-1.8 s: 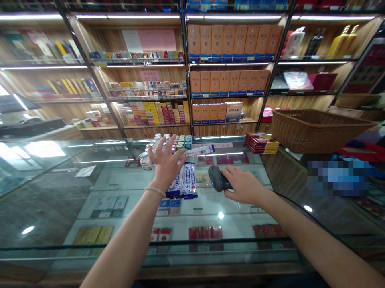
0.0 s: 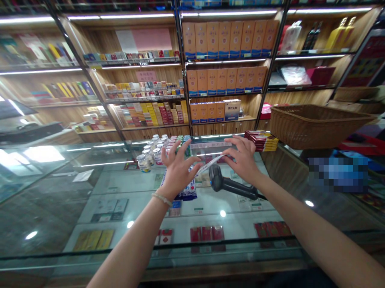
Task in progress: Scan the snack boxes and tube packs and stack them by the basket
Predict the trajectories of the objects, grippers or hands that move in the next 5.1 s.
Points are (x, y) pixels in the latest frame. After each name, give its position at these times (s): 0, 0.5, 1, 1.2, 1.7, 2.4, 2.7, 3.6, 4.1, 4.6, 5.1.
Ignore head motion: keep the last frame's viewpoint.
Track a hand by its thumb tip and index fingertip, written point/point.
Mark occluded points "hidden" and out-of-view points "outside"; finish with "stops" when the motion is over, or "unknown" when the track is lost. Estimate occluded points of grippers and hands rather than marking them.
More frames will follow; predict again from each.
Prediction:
blue and white candy tube pack: (210, 163) (212, 157) (213, 154) (215, 152) (240, 148) (268, 151) stops
left hand: (200, 164)/(199, 163) (195, 158)/(191, 158) (191, 156)/(190, 159) (193, 156)/(192, 159) (219, 150)/(217, 153) (251, 151)/(249, 152) (251, 153)/(249, 154) (258, 155)/(256, 155) (264, 160)/(256, 150) (264, 160)/(256, 146) (257, 165)/(251, 149)
right hand: (223, 155)/(221, 157) (226, 154)/(226, 158) (228, 148)/(230, 151) (232, 146)/(234, 148) (260, 142)/(258, 143) (287, 148)/(285, 148) (284, 152)/(282, 152) (285, 155)/(281, 155) (276, 154)/(278, 148) (276, 154)/(279, 142) (277, 156)/(278, 144)

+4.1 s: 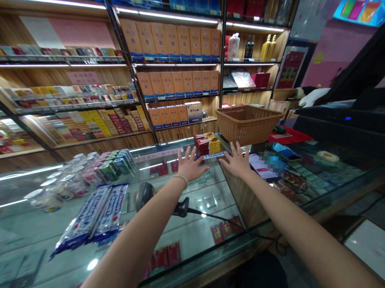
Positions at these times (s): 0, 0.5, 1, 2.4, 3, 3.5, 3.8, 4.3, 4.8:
blue and white candy tube pack: hidden hidden hidden hidden hidden hidden (81, 228) (81, 228) (97, 216)
left hand: (209, 167)/(203, 158) (209, 168)/(203, 154) (200, 176)/(195, 160) (103, 193)/(100, 178) (86, 202)/(88, 190) (86, 202)/(89, 191) (76, 203)/(82, 192) (72, 206)/(88, 192) (92, 208)/(104, 197)
right hand: (220, 159)/(224, 153) (220, 159)/(223, 147) (222, 161)/(221, 149) (148, 179)/(151, 165) (146, 189)/(150, 177) (111, 225)/(118, 206) (88, 248)/(97, 228) (103, 242)/(101, 235) (116, 223)/(116, 224)

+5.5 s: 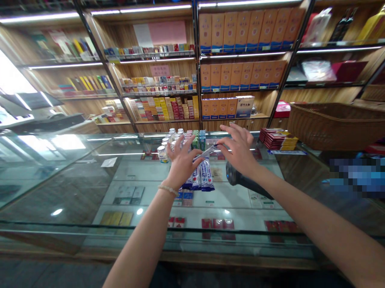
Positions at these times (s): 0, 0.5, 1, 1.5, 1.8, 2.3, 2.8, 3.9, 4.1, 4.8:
black handheld barcode scanner: (241, 179) (241, 179) (241, 179) (241, 179) (241, 179) (241, 179) (241, 179) (240, 175) (246, 166) (248, 169)
blue and white candy tube pack: (206, 153) (210, 151) (225, 146) (232, 148) (233, 151) (235, 148) (231, 147) (217, 143) (216, 143) (211, 142)
left hand: (202, 158)/(201, 156) (203, 155)/(202, 156) (214, 148)/(212, 150) (219, 150)/(218, 152) (222, 152)/(221, 154) (224, 155)/(224, 147) (219, 152)/(218, 147) (207, 149)/(206, 144) (205, 148)/(205, 144) (201, 148)/(200, 143)
right hand: (218, 144)/(217, 146) (222, 144)/(220, 146) (242, 144)/(240, 147) (242, 151)/(239, 143) (242, 153)/(240, 147) (245, 151)/(245, 146) (243, 152)/(246, 137) (239, 183)/(241, 176) (244, 175)/(243, 166) (244, 182)/(238, 172)

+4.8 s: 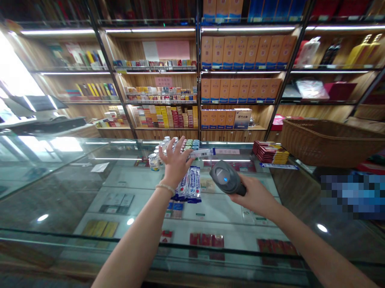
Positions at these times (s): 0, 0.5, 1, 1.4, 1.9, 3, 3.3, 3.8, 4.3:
blue and white candy tube pack: (202, 153) (201, 153) (202, 153) (203, 153) (204, 154) (207, 154) (216, 158) (223, 163) (223, 165)
left hand: (193, 158)/(192, 154) (192, 158)/(192, 154) (193, 158)/(192, 154) (194, 158)/(193, 154) (195, 158)/(194, 154) (196, 158)/(196, 153) (204, 162)/(204, 156) (210, 166)/(210, 160) (213, 168)/(214, 159)
right hand: (231, 196)/(226, 185) (231, 197)/(228, 188) (231, 194)/(227, 182) (232, 189)/(232, 181) (229, 192)/(230, 183) (231, 170)/(234, 151) (226, 163)/(230, 146) (230, 166)/(232, 161) (230, 168)/(232, 162)

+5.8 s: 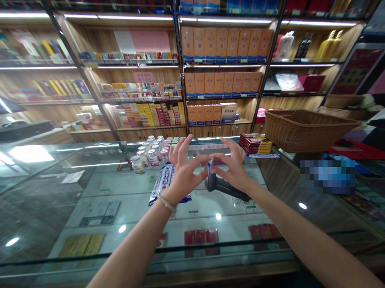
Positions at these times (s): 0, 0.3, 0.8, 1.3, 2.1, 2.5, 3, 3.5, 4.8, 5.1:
blue and white candy tube pack: (210, 166) (205, 160) (213, 154) (204, 155) (202, 155) (209, 160) (210, 155) (209, 157) (267, 145) (267, 149)
left hand: (210, 168)/(208, 160) (206, 166)/(199, 156) (200, 162)/(195, 149) (200, 158)/(197, 160) (194, 159)/(191, 160) (201, 164)/(200, 162) (198, 162)/(194, 156) (197, 161)/(195, 156) (255, 152)/(257, 147) (254, 154)/(255, 151)
right hand: (211, 165)/(211, 158) (216, 162)/(215, 155) (220, 159)/(222, 153) (211, 165)/(215, 160) (216, 158)/(219, 147) (215, 158)/(216, 160) (223, 152)/(225, 156) (221, 159)/(221, 152) (279, 147)/(275, 142) (279, 151)/(275, 147)

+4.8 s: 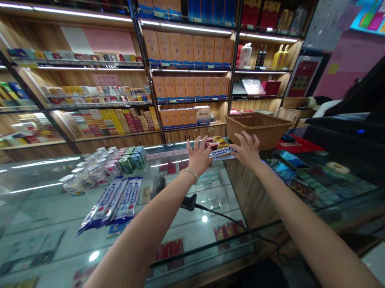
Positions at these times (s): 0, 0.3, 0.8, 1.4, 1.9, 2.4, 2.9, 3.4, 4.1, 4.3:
blue and white candy tube pack: (221, 152) (223, 155) (222, 157) (223, 159) (223, 158) (223, 158) (223, 158) (222, 159) stops
left hand: (211, 159)/(212, 154) (212, 161)/(214, 157) (212, 161)/(213, 158) (212, 163)/(214, 159) (213, 163)/(214, 159) (213, 163)/(214, 160) (215, 163)/(213, 160) (214, 162)/(212, 160) (216, 163)/(206, 144) (217, 163)/(207, 144)
right hand: (233, 152)/(229, 148) (235, 155)/(231, 151) (234, 157)/(231, 154) (235, 158)/(231, 156) (236, 159)/(232, 156) (236, 160)/(232, 158) (235, 160)/(231, 157) (235, 160)/(231, 156) (228, 158)/(227, 146) (229, 159)/(228, 146)

